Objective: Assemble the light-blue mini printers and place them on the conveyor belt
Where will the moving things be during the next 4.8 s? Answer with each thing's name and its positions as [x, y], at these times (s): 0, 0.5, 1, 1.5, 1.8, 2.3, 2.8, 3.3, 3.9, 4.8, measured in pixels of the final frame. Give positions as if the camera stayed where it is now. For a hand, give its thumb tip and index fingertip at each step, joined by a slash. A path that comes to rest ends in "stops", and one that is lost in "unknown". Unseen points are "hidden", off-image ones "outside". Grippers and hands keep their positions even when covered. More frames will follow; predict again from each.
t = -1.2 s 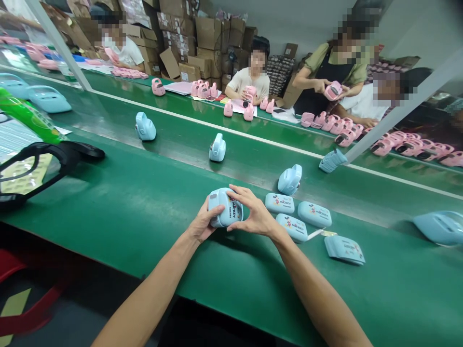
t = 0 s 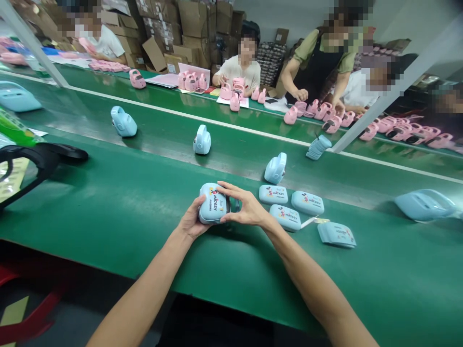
left hand: [208, 194]/[216, 191] [216, 200]/[212, 189] [219, 204]/[211, 189] [218, 203]/[210, 189] [216, 201]/[208, 190] [209, 195]/[214, 190] [215, 202]/[209, 187] stops
right hand: [219, 226]/[213, 189] [215, 235]/[212, 187] [220, 229]/[213, 193] [216, 232]/[209, 194] [214, 229]/[207, 192] [220, 212]/[216, 183] [218, 232]/[211, 191] [221, 228]/[210, 196] [222, 229]/[212, 190] [216, 234]/[207, 191]

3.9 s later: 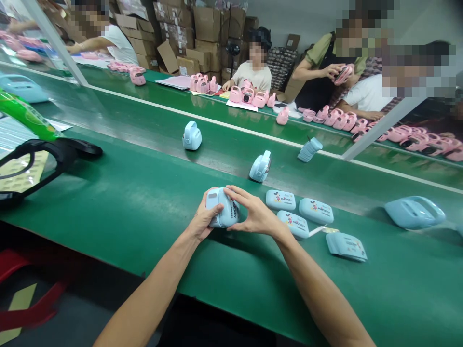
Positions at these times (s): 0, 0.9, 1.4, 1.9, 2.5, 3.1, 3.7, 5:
light-blue mini printer: [222, 207] [219, 209] [215, 201] [220, 205] [222, 199] [270, 165] [285, 156] [265, 158]
light-blue mini printer: [260, 167] [260, 167] [260, 167] [260, 167] [260, 167] [260, 167] [253, 151] [214, 194]
light-blue Mickey cover: [281, 200] [281, 200] [281, 200] [281, 200] [281, 200] [281, 200] [281, 200] [237, 191]
left hand: [223, 204]/[218, 190] [224, 203]/[217, 190] [212, 203]/[204, 184] [198, 183]/[210, 199] [195, 183]/[206, 196] [216, 167]/[215, 165] [235, 150]/[232, 152] [211, 185]/[209, 179]
right hand: [228, 231]/[221, 191] [222, 236]/[215, 192] [227, 204]/[230, 184] [217, 217]/[226, 190] [237, 184]/[227, 199] [274, 155]/[268, 166] [279, 158]/[280, 160] [233, 195]/[236, 177]

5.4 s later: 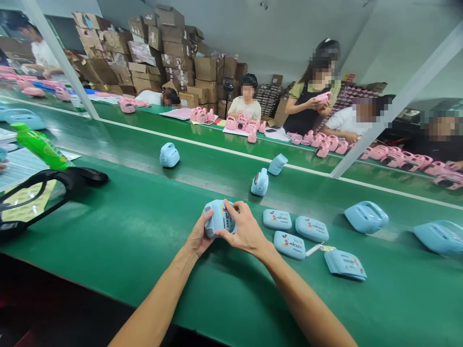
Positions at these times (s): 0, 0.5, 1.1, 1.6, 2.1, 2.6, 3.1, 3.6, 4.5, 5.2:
light-blue mini printer: [218, 219] [220, 224] [225, 223] [223, 223] [222, 222] [223, 212] [213, 221] [213, 219] [259, 184] [245, 178]
stack of light-blue Mickey covers: [278, 164] [278, 164] [278, 164] [278, 164] [278, 164] [278, 164] [278, 164] [278, 164] [278, 164] [246, 148]
light-blue Mickey cover: [227, 219] [225, 224] [227, 225] [230, 225] [228, 225] [216, 217] hidden hidden hidden hidden
left hand: [214, 209]/[217, 206] [219, 215]/[217, 207] [221, 214]/[221, 208] [225, 219]/[219, 208] [222, 218]/[215, 208] [206, 208]/[205, 205] [192, 206]/[201, 208] [189, 207]/[199, 208] [209, 215]/[213, 213] unknown
right hand: [214, 232]/[223, 201] [217, 249]/[217, 207] [221, 250]/[218, 207] [224, 249]/[218, 212] [218, 250]/[215, 210] [220, 227]/[229, 201] [214, 235]/[219, 214] [214, 231]/[217, 214] [260, 187]/[267, 187] [255, 159]/[258, 165]

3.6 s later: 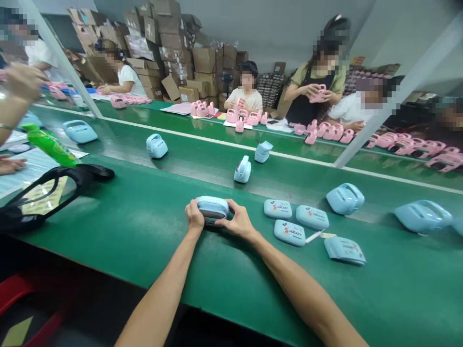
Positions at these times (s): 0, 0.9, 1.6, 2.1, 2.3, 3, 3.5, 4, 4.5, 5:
light-blue mini printer: [213, 209] [257, 174] [239, 166] stops
stack of light-blue Mickey covers: [263, 151] [263, 151] [249, 147] [236, 145] [230, 145] [221, 159] [246, 191] [231, 180] [227, 192] [227, 192]
left hand: [191, 199]/[201, 200] [210, 207]/[214, 205] unknown
right hand: [215, 221]/[217, 205] [259, 178]/[267, 179] [256, 152]/[259, 157] unknown

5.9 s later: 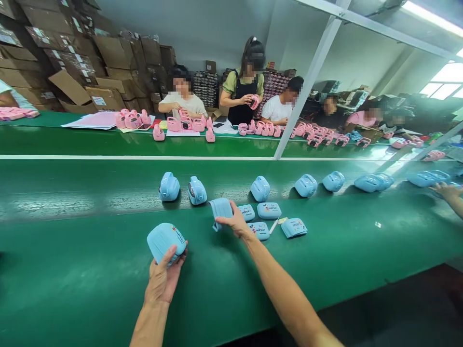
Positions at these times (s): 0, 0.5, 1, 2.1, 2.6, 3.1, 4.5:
stack of light-blue Mickey covers: [166, 243] [149, 256] [173, 253] [203, 247] [195, 255] [180, 260] [188, 250]
small stack of light-blue Mickey covers: [221, 212] [209, 225] [212, 221] stops
small black piece: hidden hidden hidden hidden [179, 247] [153, 265] [183, 241]
left hand: [178, 245]/[173, 240] [172, 257]/[164, 250] [190, 253]/[176, 261] [210, 252]/[203, 242] [187, 244]/[189, 241] [141, 265]/[149, 259] [190, 260]/[190, 246]
right hand: [215, 222]/[217, 204] [205, 236]/[203, 210] [204, 237]/[204, 228] [215, 237]/[208, 233] [214, 241]/[202, 240] [191, 253]/[193, 244] [192, 242]/[191, 242]

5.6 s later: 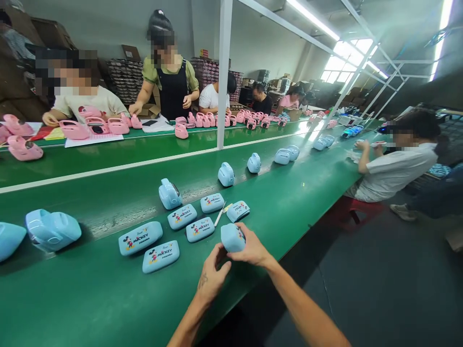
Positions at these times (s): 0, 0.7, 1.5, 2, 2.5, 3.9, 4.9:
light-blue mini printer: [170, 194] [170, 194] [170, 194] [141, 199] [157, 219] [68, 324] [63, 333]
left hand: [230, 263]/[235, 245] [229, 243]/[231, 234] [140, 295]/[148, 284] [159, 258]/[149, 242] [155, 256]/[144, 239] outside/[52, 323] outside/[52, 328]
right hand: [229, 256]/[229, 231] [238, 240]/[230, 226] [171, 199]/[153, 203] [161, 182]/[159, 181] [175, 193]/[169, 190] [146, 248]/[131, 248] [152, 253]/[129, 253]

